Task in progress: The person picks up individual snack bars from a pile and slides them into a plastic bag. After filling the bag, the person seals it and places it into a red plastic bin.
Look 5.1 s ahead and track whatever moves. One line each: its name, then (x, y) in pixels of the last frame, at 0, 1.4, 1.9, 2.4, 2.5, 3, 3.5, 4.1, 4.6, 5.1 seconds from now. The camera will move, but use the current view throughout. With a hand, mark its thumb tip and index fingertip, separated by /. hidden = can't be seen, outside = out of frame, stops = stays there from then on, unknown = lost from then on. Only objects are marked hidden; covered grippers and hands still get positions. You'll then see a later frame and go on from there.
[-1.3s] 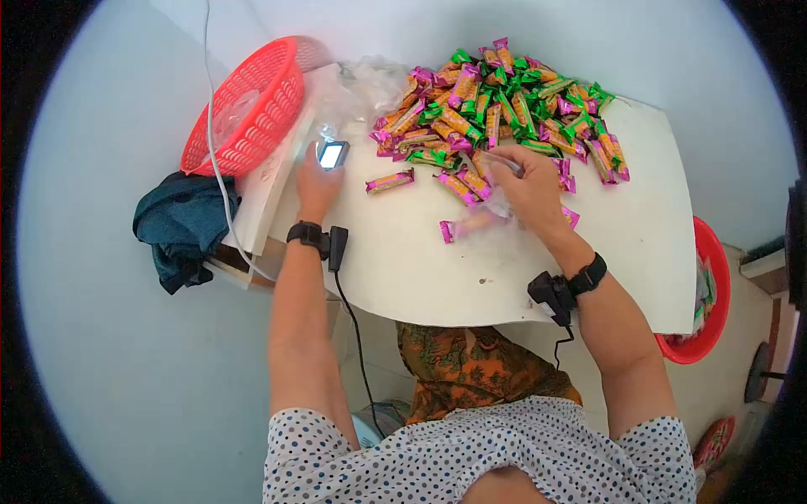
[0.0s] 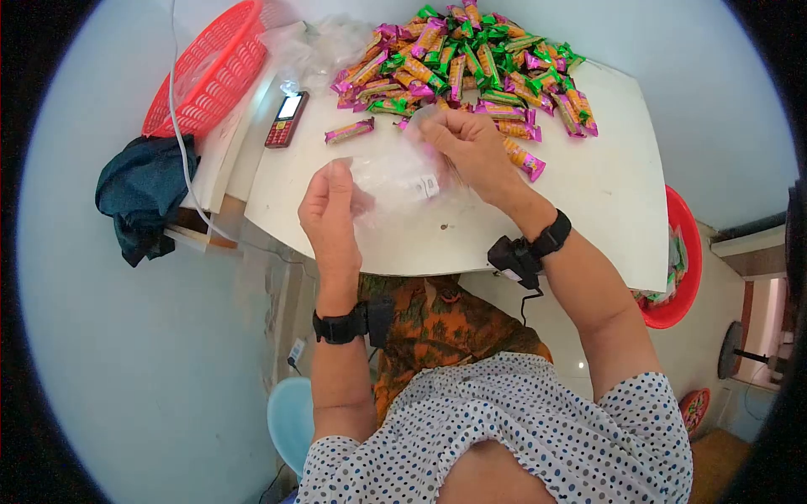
clear plastic zip bag: (397, 186) (365, 217) (355, 206) (350, 216) (349, 215) (346, 210) (341, 203) (358, 195) (358, 185) (348, 195)
left hand: (342, 169)/(354, 168) (308, 213)/(320, 215) (303, 213)/(309, 215) (294, 204)/(304, 206) (293, 203)/(303, 205) (291, 198)/(281, 196) (397, 212)/(372, 199) (403, 221)/(373, 198) (376, 223)/(372, 202) (369, 217)/(360, 205)
right hand: (421, 128)/(425, 146) (398, 174)/(404, 185) (398, 160)/(405, 173) (394, 175)/(398, 184) (393, 176)/(398, 186) (396, 174)/(403, 187) (392, 185)/(404, 192) (402, 167)/(408, 184) (396, 173)/(410, 186) (394, 189)/(414, 198)

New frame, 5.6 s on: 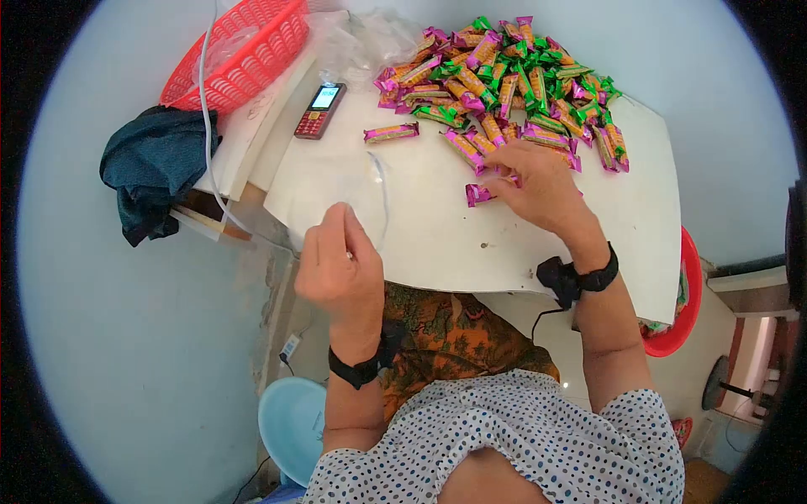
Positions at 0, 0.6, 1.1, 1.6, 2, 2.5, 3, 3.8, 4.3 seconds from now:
clear plastic zip bag: (338, 195) (395, 188) (416, 183) (415, 187) (409, 187) (399, 195) (405, 192) (405, 191) (399, 201)
pink-wrapped snack bar: (494, 190) (479, 181) (461, 208) (424, 209) (409, 213) (387, 230) stops
pink-wrapped snack bar: (484, 145) (484, 145) (484, 145) (484, 145) (484, 145) (484, 145) (484, 145) (497, 128) (506, 206)
left hand: (345, 213)/(345, 204) (417, 199)/(412, 196) (436, 200)/(432, 196) (449, 204)/(444, 197) (452, 203)/(445, 195) (446, 205)/(441, 196) (443, 202)/(438, 193) (443, 198)/(436, 192) (435, 197)/(429, 193)
right hand: (492, 182)/(491, 165) (495, 197)/(498, 181) (458, 217)/(460, 201) (462, 220)/(455, 206) (459, 219)/(455, 218) (449, 234)/(440, 231) (500, 165)/(490, 154) (518, 134)/(520, 133) (533, 224)/(525, 223)

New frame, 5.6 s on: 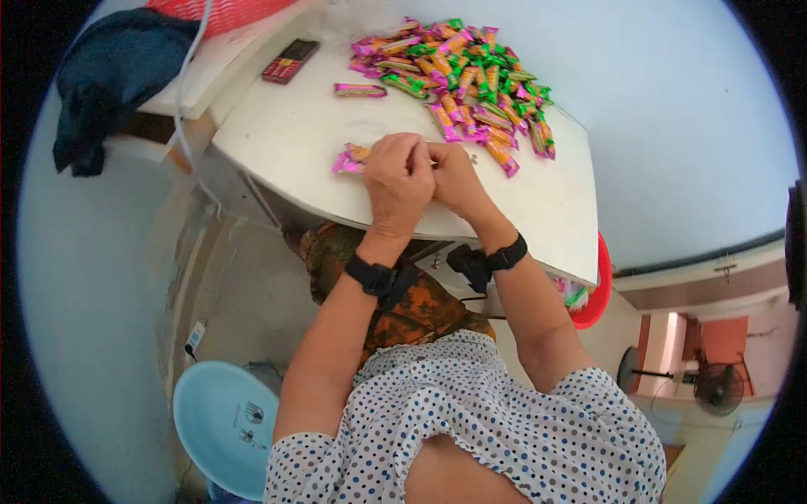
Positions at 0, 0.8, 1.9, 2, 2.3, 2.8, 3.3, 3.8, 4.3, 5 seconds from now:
clear plastic zip bag: (376, 141) (377, 139) (381, 144) (381, 145) (380, 146) (381, 146) (383, 143) (381, 145) (378, 146) (396, 154)
pink-wrapped snack bar: (363, 155) (363, 155) (364, 154) (363, 155) (363, 155) (363, 155) (364, 153) (366, 153) (364, 153) (380, 149)
pink-wrapped snack bar: (501, 155) (484, 161) (378, 141) (382, 139) (380, 137) (380, 137) (379, 135) (377, 137) (374, 135) (402, 144)
pink-wrapped snack bar: (444, 121) (444, 121) (444, 121) (444, 121) (444, 121) (472, 154) (432, 145) (397, 125) (394, 125) (416, 132)
left hand: (421, 143)/(417, 139) (421, 148)/(419, 142) (425, 147)/(421, 140) (423, 148)/(419, 140) (422, 149)/(419, 140) (421, 148)/(418, 140) (424, 147)/(421, 138) (429, 150)/(426, 141) (428, 153)/(426, 144) (395, 180)/(398, 152)
right hand: (408, 165)/(404, 162) (502, 183)/(506, 175) (418, 155)/(418, 155) (433, 146)/(432, 141) (449, 138)/(462, 133) (491, 175)/(496, 165) (441, 161)/(446, 153) (423, 146)/(422, 134) (427, 151)/(415, 134) (421, 156)/(416, 140)

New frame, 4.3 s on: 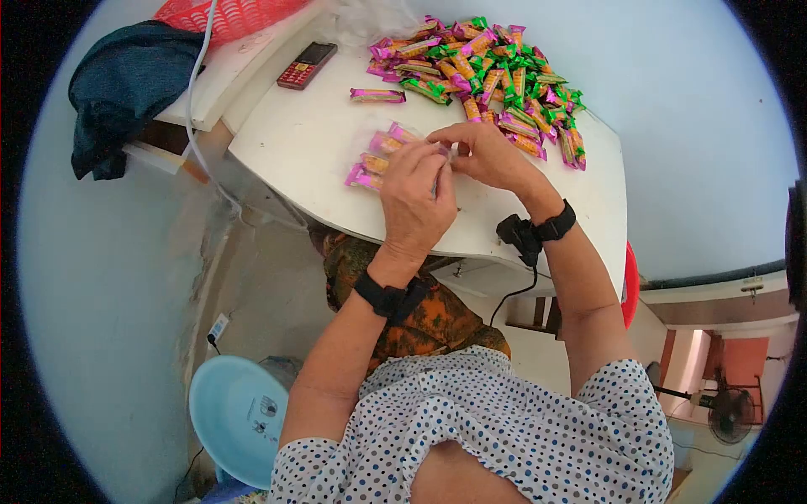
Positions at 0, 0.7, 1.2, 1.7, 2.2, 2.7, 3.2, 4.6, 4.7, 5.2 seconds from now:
clear plastic zip bag: (393, 156) (412, 164) (412, 160) (407, 163) (419, 163) (412, 163) (398, 162) stops
pink-wrapped snack bar: (368, 181) (373, 173) (378, 168) (380, 176) (383, 178) (379, 183) (367, 182) stops
pink-wrapped snack bar: (377, 165) (391, 161) (394, 158) (393, 164) (395, 163) (388, 166) (379, 168) stops
pink-wrapped snack bar: (388, 146) (415, 155) (416, 152) (411, 156) (413, 154) (406, 152) (394, 154) stops
pink-wrapped snack bar: (407, 136) (437, 142) (438, 145) (431, 146) (448, 147) (440, 143) (420, 149) (405, 159) (414, 156) (414, 160)
pink-wrapped snack bar: hidden (525, 130) (525, 130) (525, 130) (521, 126) (518, 109) (491, 148) hidden hidden hidden
left hand: (445, 164)/(442, 156) (411, 192)/(414, 163) (425, 184)/(427, 161) (431, 181)/(431, 176) (436, 177)/(435, 170) (448, 181)/(443, 172) (432, 180)/(430, 180) stops
right hand: (446, 161)/(434, 143) (439, 166)/(434, 148) (434, 167)/(437, 160) (431, 170)/(428, 156) (536, 130)/(538, 122) (533, 126)/(540, 125) (512, 154)/(509, 157) (423, 202)/(420, 205) (429, 200)/(427, 207) (489, 142)/(502, 139)

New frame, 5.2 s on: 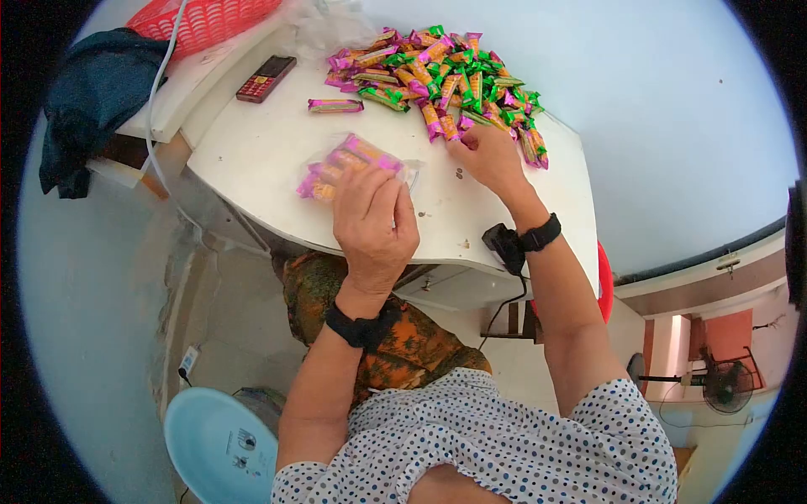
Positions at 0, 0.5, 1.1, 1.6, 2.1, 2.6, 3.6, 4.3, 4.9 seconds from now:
pink-wrapped snack bar: (450, 130) (480, 148) (417, 191) hidden hidden hidden hidden hidden hidden
pink-wrapped snack bar: (488, 148) (488, 148) (488, 148) (488, 148) (489, 147) (499, 146) (391, 172) hidden hidden
pink-wrapped snack bar: (431, 120) (431, 120) (431, 120) (431, 120) (431, 120) (431, 120) (431, 120) (431, 120) (451, 124)
left hand: (398, 186)/(397, 179) (400, 185)/(399, 178) (404, 185)/(399, 176) (401, 182)/(398, 173) (399, 184)/(396, 174) (397, 183)/(394, 174) (402, 184)/(396, 173) (401, 178)/(396, 166) (394, 181)/(393, 156)
right hand: (452, 146)/(465, 143) (488, 159)/(494, 152) (435, 189)/(430, 187) (385, 180)/(376, 183) (506, 158)/(508, 141) (515, 156)/(517, 153) (417, 170)/(419, 187) (435, 139)/(436, 149) (462, 130)/(472, 132)

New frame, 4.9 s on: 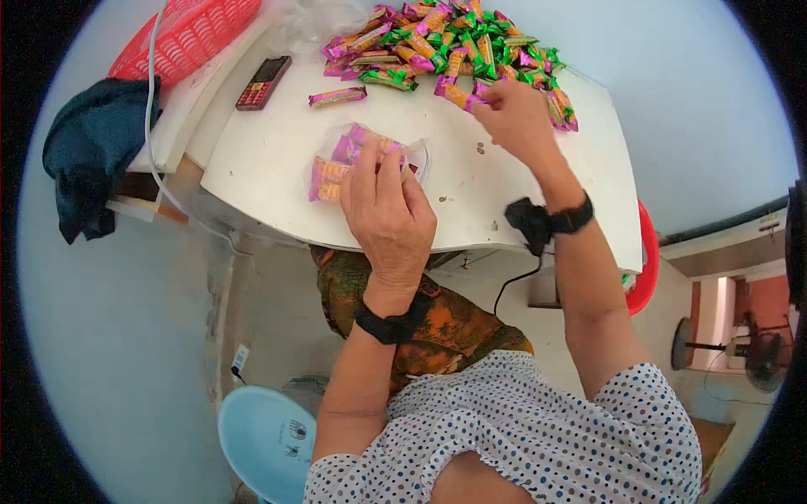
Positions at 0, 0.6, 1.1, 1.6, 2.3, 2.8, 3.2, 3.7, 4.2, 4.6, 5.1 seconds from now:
clear plastic zip bag: (366, 164) (377, 161) (381, 160) (379, 159) (371, 161) (373, 164) (374, 164) (383, 167) (387, 164) (389, 168) (382, 166)
pink-wrapped snack bar: (329, 193) (335, 189) (338, 187) (337, 185) (335, 188) (334, 192) (334, 191) (343, 191) (353, 192) stops
pink-wrapped snack bar: (462, 97) (461, 173) (467, 178) (433, 160) (389, 136) (387, 139) (389, 134) (397, 139) (403, 136) (400, 138) (401, 142)
left hand: (402, 172)/(395, 147) (403, 170)/(398, 148) (412, 166)/(403, 146) (416, 165)/(408, 144) (419, 166)/(409, 145) (414, 171)/(406, 150) (408, 174)/(399, 147) (414, 167)/(409, 138) (409, 192)/(406, 163) (412, 226)/(409, 197) (386, 213)/(388, 200)
right hand: (474, 102)/(485, 102) (491, 180)/(487, 192) (495, 182)/(495, 198) (460, 166)/(462, 188) (415, 148)/(419, 144) (421, 153)/(407, 135) (435, 139)/(423, 137) (425, 147)/(421, 139) (436, 137)/(426, 131) (439, 137)/(422, 133) (432, 148)/(418, 143)

